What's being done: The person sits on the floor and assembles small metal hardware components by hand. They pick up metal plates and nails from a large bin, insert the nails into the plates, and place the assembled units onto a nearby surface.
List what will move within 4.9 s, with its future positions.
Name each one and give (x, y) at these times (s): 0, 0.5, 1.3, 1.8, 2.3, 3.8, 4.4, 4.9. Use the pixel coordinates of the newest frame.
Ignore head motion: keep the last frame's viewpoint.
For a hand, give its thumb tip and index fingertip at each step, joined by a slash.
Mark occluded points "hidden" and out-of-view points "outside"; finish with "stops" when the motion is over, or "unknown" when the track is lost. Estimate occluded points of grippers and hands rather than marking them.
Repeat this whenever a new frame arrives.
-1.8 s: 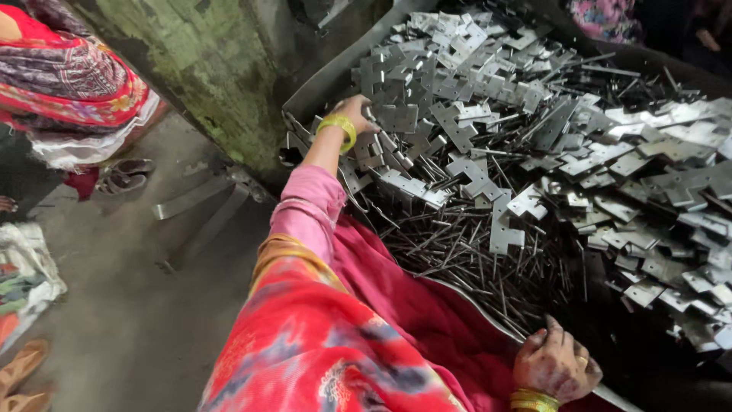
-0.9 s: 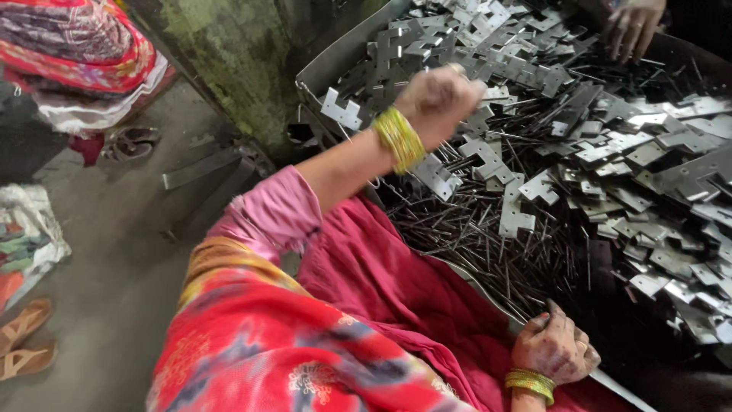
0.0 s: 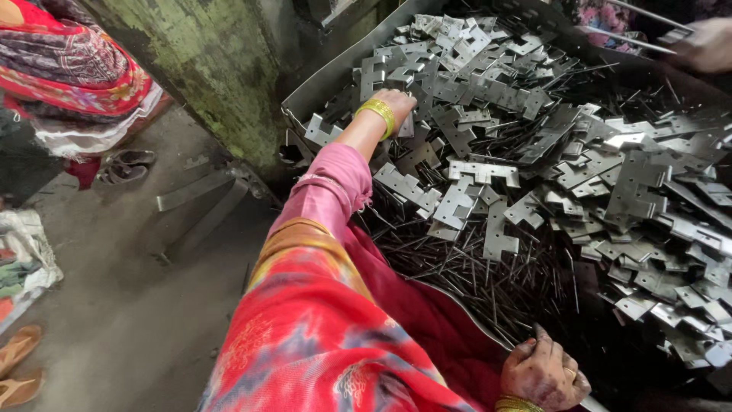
notched steel hinge plate: hidden hidden hidden hidden hidden (567, 367) (565, 361) (555, 319)
notched steel hinge plate: hidden hidden hidden hidden hidden hidden (566, 324) (556, 338)
left hand: (395, 124)/(407, 112) (403, 129)/(404, 131) (367, 101)/(372, 108) (372, 119)/(364, 115) (353, 110)/(356, 119) (530, 246)/(532, 238) (586, 308)/(599, 300) (529, 339)/(530, 327)
right hand: (536, 339)/(536, 333) (536, 346)/(538, 337) (545, 346)/(545, 336) (542, 342)/(544, 329) (507, 298)/(519, 293) (581, 352)/(575, 339) (610, 364)/(581, 333) (554, 322)/(562, 310)

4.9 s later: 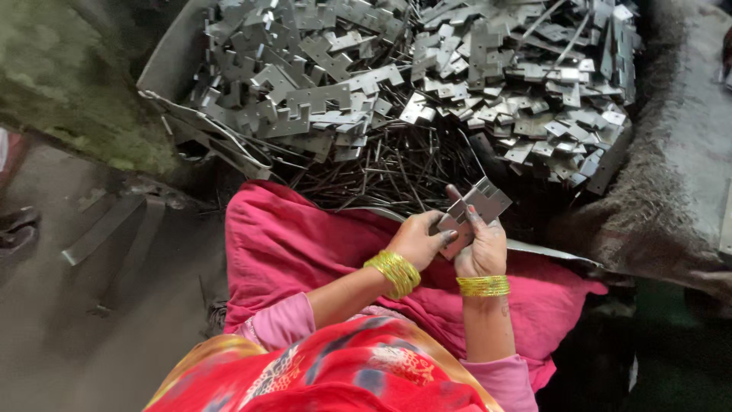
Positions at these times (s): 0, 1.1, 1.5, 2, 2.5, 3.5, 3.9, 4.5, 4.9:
notched steel hinge plate: hidden (420, 141) (411, 170) (464, 208) (482, 160) (488, 214) (470, 216) (455, 201) (442, 219)
notched steel hinge plate: hidden hidden hidden hidden (415, 172) (440, 192) (452, 199) (462, 212) (444, 229)
left hand: (455, 230)/(454, 221) (412, 164)/(404, 161) (378, 88)/(377, 86) (432, 182)/(457, 153) (395, 171)/(395, 173) (424, 181)/(425, 176) (436, 187)/(436, 181) (435, 213)/(429, 201) (420, 223)/(420, 215)

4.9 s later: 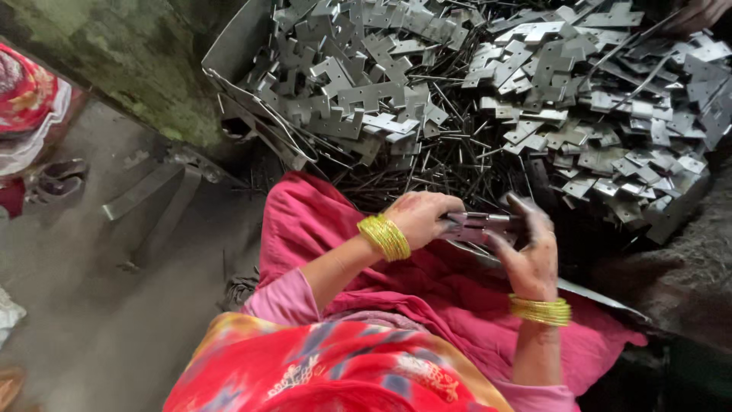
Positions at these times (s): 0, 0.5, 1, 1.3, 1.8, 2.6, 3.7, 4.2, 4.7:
notched steel hinge plate: (480, 222) (555, 196) outside outside outside outside hidden hidden hidden
notched steel hinge plate: (480, 232) (557, 204) outside outside outside outside hidden hidden hidden
notched steel hinge plate: hidden hidden (464, 141) (480, 220) (500, 159) (607, 265) (536, 232) (697, 188) outside
notched steel hinge plate: hidden hidden hidden (427, 145) (427, 145) (427, 145) (427, 145) (427, 145) (528, 162)
left hand: (456, 223)/(457, 215) (433, 156)/(424, 133) (447, 136)/(437, 108) (462, 192)/(461, 176) (424, 177)/(425, 172) (503, 157)/(505, 150) (499, 240)/(499, 233) (444, 127)/(445, 114) (481, 168)/(473, 155)
right hand: (500, 228)/(517, 201) (572, 229)/(577, 219) (671, 190)/outside (474, 215)/(479, 177) (493, 172)/(503, 176) (621, 244)/(607, 242) (545, 219)/(574, 203) (676, 217)/(712, 222) (579, 209)/(555, 194)

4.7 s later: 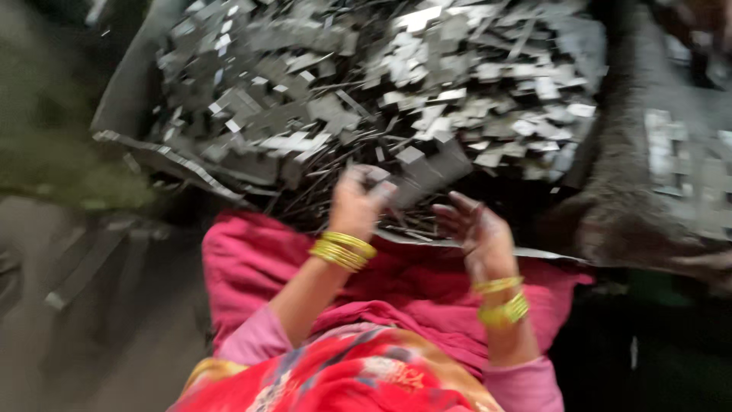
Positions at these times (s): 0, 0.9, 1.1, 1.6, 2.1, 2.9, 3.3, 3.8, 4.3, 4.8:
notched steel hinge plate: (432, 174) (501, 241) (498, 252) (433, 246) (406, 230) (724, 145) hidden hidden hidden hidden
notched steel hinge plate: hidden hidden hidden (444, 237) (409, 236) (723, 145) hidden hidden hidden hidden
notched steel hinge plate: hidden hidden hidden hidden hidden (363, 156) (381, 195) (428, 169) (477, 192) (471, 239)
thin steel nail: hidden hidden hidden hidden hidden hidden hidden hidden (439, 178) (456, 242)
left hand: (393, 191)/(383, 180) (427, 172)/(425, 164) (444, 174)/(436, 167) (442, 216)/(443, 199) (390, 239)/(394, 226) (335, 152)/(338, 142) (345, 194)/(351, 188) (361, 238)/(363, 230) (402, 169)/(408, 158) (418, 195)/(413, 181)
right hand: (490, 203)/(470, 194) (507, 219)/(500, 215) (499, 235)/(498, 225) (473, 218)/(441, 203) (432, 219)/(449, 194) (711, 157)/outside (606, 142)/(606, 148) (424, 177)/(429, 174) (468, 197)/(478, 197) (474, 218)/(467, 210)

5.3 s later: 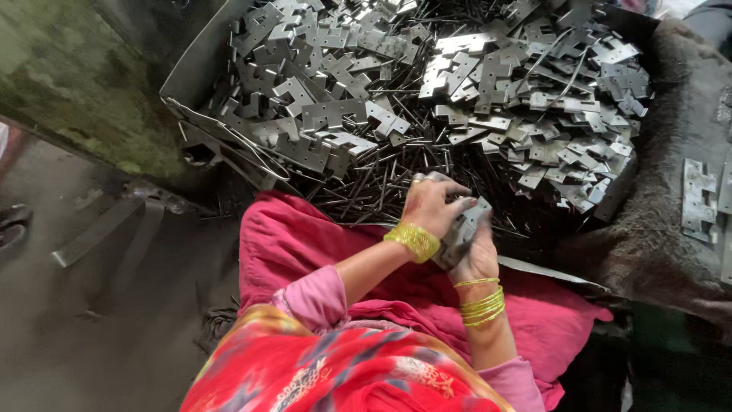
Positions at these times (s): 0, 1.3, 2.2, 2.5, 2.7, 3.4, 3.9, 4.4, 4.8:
notched steel hinge plate: (460, 235) (707, 188) hidden hidden hidden hidden hidden hidden hidden
notched steel hinge plate: (464, 229) (707, 188) hidden hidden hidden hidden hidden hidden hidden
notched steel hinge plate: hidden (447, 167) (438, 216) (472, 222) (461, 207) (608, 210) (487, 240) (470, 237) (475, 217)
notched steel hinge plate: (387, 119) (387, 119) (387, 119) (387, 119) (387, 119) (384, 112) (413, 150) (462, 223) (468, 229)
thin steel nail: hidden hidden hidden hidden hidden (529, 206) (470, 245) hidden hidden
left hand: (467, 198)/(460, 190) (404, 157)/(411, 153) (403, 211)/(413, 203) (448, 222)/(459, 219) (421, 211)/(424, 192) (397, 136)/(409, 117) (408, 138)/(404, 122) (444, 224)/(440, 204) (450, 239)/(448, 233)
right hand: (483, 216)/(458, 206) (695, 200)/(731, 217) (690, 169)/(712, 166) (460, 248)/(453, 220) (454, 210)/(445, 203) (558, 208)/(563, 201) (484, 228)/(479, 218) (499, 217)/(479, 208) (481, 217)/(494, 199)

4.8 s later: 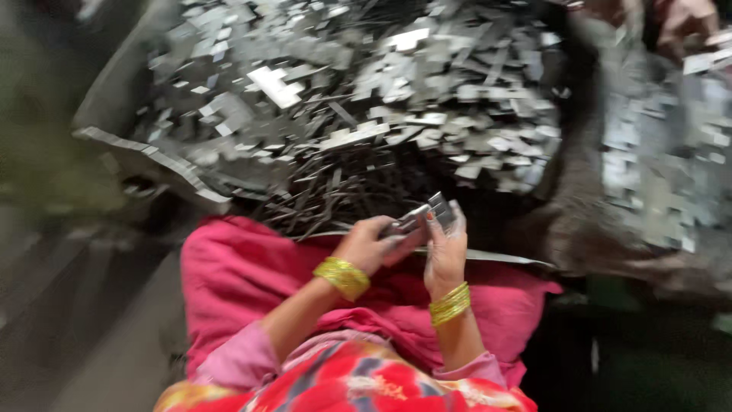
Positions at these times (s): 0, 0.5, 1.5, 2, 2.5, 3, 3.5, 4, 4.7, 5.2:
notched steel hinge plate: (421, 217) (595, 184) (621, 190) hidden hidden hidden hidden hidden hidden hidden
notched steel hinge plate: (416, 229) (595, 184) (621, 190) hidden hidden hidden hidden hidden hidden hidden
left hand: (404, 239)/(402, 234) (410, 216)/(403, 184) (369, 277)/(373, 263) (416, 202)/(414, 186) (370, 251)/(385, 247) (365, 177)/(340, 159) (368, 184)/(342, 167) (394, 205)/(378, 178) (343, 186)/(339, 161) (293, 116)/(292, 115)
right hand: (431, 215)/(443, 196) (582, 210)/(599, 208) (478, 323)/(487, 305) unknown

